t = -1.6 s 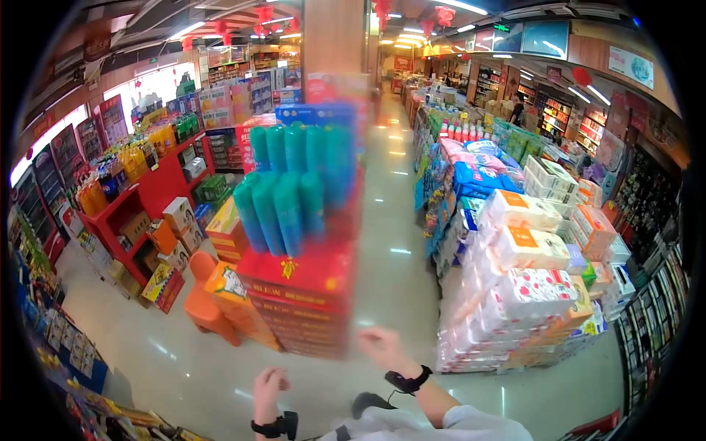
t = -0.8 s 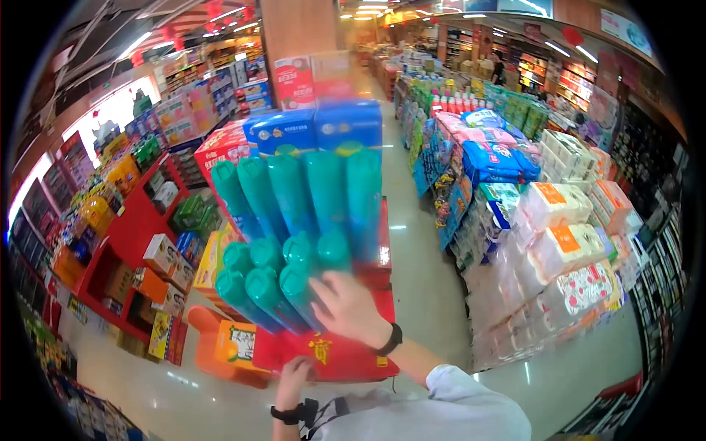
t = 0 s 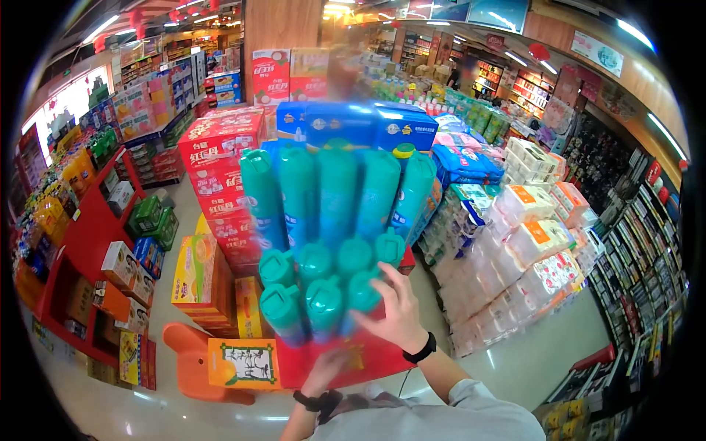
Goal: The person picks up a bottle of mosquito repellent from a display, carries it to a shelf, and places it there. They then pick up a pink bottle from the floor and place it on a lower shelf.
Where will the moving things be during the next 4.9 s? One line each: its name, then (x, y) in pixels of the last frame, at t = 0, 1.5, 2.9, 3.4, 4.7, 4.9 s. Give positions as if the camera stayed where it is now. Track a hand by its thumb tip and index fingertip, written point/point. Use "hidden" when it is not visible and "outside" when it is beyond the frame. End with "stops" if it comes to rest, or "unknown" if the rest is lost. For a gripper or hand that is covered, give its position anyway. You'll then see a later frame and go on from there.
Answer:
teal and blue spray can: (360, 300) (481, 415) outside hidden hidden hidden
left hand: (346, 353)/(354, 353) (459, 419)/(458, 420) (590, 432)/(583, 437) unknown
right hand: (356, 310)/(375, 279) (509, 434)/(549, 414) unknown

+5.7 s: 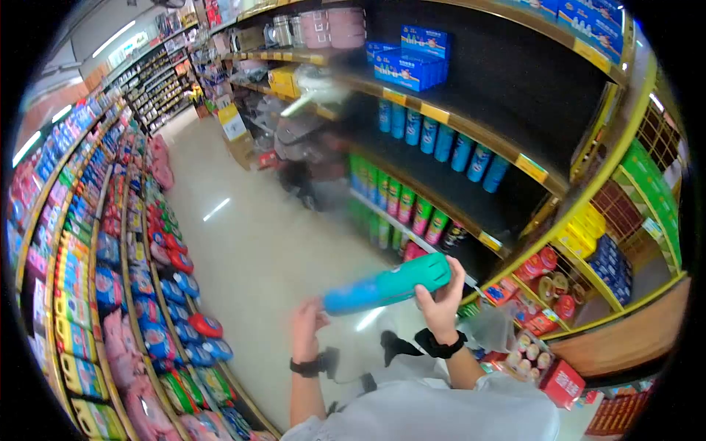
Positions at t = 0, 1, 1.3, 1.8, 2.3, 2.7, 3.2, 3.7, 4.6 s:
teal and blue spray can: (386, 286) (383, 131) (371, 123) hidden hidden hidden hidden hidden hidden
left hand: (318, 304)/(322, 300) (364, 125)/(366, 130) (366, 122)/(366, 129) (371, 127)/(376, 130) (367, 135)/(372, 136) (364, 123)/(366, 128) (425, 233)/(428, 236) (485, 370)/(478, 374) outside
right hand: (416, 287)/(446, 257) (380, 125)/(401, 121) (373, 111)/(386, 103) (373, 111)/(380, 111) (370, 108)/(379, 104) (364, 121)/(375, 109) (406, 266)/(415, 265) (440, 419)/(442, 417) unknown

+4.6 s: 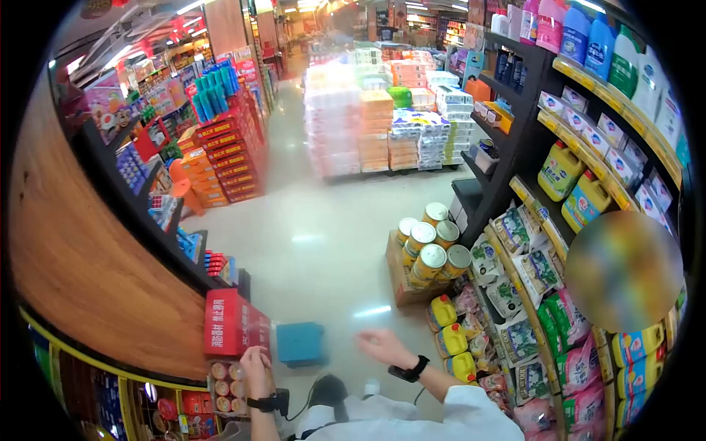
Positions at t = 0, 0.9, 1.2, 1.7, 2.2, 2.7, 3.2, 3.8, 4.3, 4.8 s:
teal and blue spray can: hidden (221, 98) (221, 98) (221, 98) (221, 98) (221, 98) (221, 98) (224, 98) (231, 109) (238, 106)
left hand: (257, 346)/(266, 351) (267, 196)/(272, 199) (257, 163)/(261, 165) (239, 149)/(242, 150) (227, 128)/(230, 129) (220, 115)/(222, 116) (216, 106)/(218, 106) (219, 107)/(222, 108) (221, 108)/(223, 109) (228, 100)/(231, 101)
right hand: (357, 341)/(354, 339) (306, 178)/(305, 179) (300, 146)/(300, 147) (270, 128)/(269, 129) (250, 111)/(250, 112) (239, 100)/(239, 100) (221, 85)/(220, 82) (213, 88)/(214, 83) (216, 91)/(216, 85) (222, 84)/(227, 76)

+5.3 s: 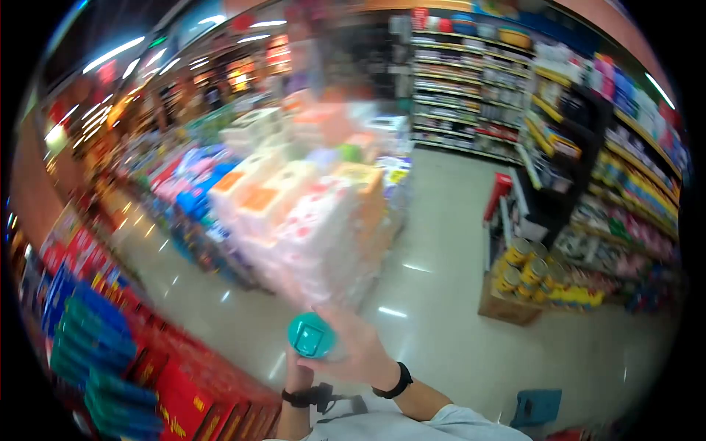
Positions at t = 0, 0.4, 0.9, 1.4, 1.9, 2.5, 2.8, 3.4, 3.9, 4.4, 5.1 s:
teal and blue spray can: (310, 336) (453, 303) (556, 273) (598, 262) (624, 277) (647, 289) (657, 293) (669, 318) hidden hidden hidden
left hand: (294, 339)/(307, 330) (447, 296)/(456, 298) (538, 251)/(538, 258) (593, 253)/(585, 256) (618, 272)/(616, 271) (645, 273)/(643, 273) (654, 280)/(654, 280) (672, 300)/(670, 301) unknown
right hand: (304, 358)/(319, 307) (485, 286)/(513, 254) (570, 236)/(594, 229) (622, 233)/(636, 228) (650, 251)/(660, 254) (668, 259)/(674, 266) unknown

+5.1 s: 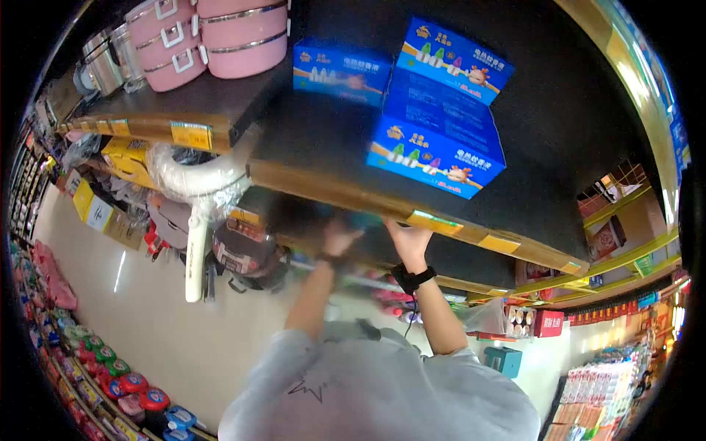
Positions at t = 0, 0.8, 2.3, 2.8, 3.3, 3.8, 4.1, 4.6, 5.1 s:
left hand: (365, 232)/(344, 213) (351, 213)/(348, 206) (498, 412)/(494, 413) (536, 421)/(532, 422) (568, 414)/(564, 417) (576, 407)/(579, 407) (587, 392)/(588, 394) (593, 383)/(594, 385) (605, 372)/(606, 373)
right hand: (383, 217)/(404, 200) (374, 205)/(380, 197) outside outside outside (570, 433)/(570, 432) (585, 422)/(584, 423) (589, 410)/(589, 410) (602, 394)/(603, 394)

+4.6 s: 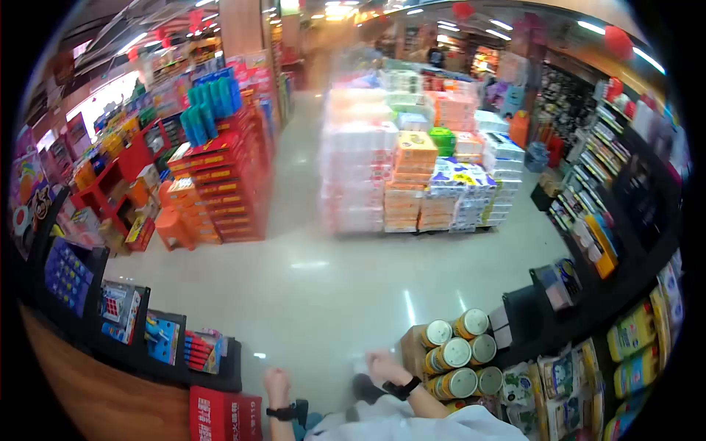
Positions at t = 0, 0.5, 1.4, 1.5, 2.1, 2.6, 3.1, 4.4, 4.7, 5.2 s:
teal and blue spray can: hidden hidden (197, 126) (197, 126) (197, 126) (197, 126) (197, 126) (198, 128) (197, 132) (211, 154)
left hand: (285, 372)/(286, 377) (270, 291)/(271, 288) (214, 229)/(215, 224) (212, 226)/(214, 221) (204, 170)/(212, 173) (180, 171)/(184, 173) (174, 169)/(173, 167) (181, 149)/(182, 149) (183, 145)/(188, 145) (195, 148)/(200, 152)
right hand: (371, 360)/(371, 363) (340, 265)/(338, 266) (257, 186)/(253, 188) (256, 179)/(252, 181) (239, 151)/(237, 152) (199, 133)/(199, 133) (194, 118)/(193, 116) (181, 117)/(185, 108) (179, 119)/(185, 112) (184, 122)/(190, 113)

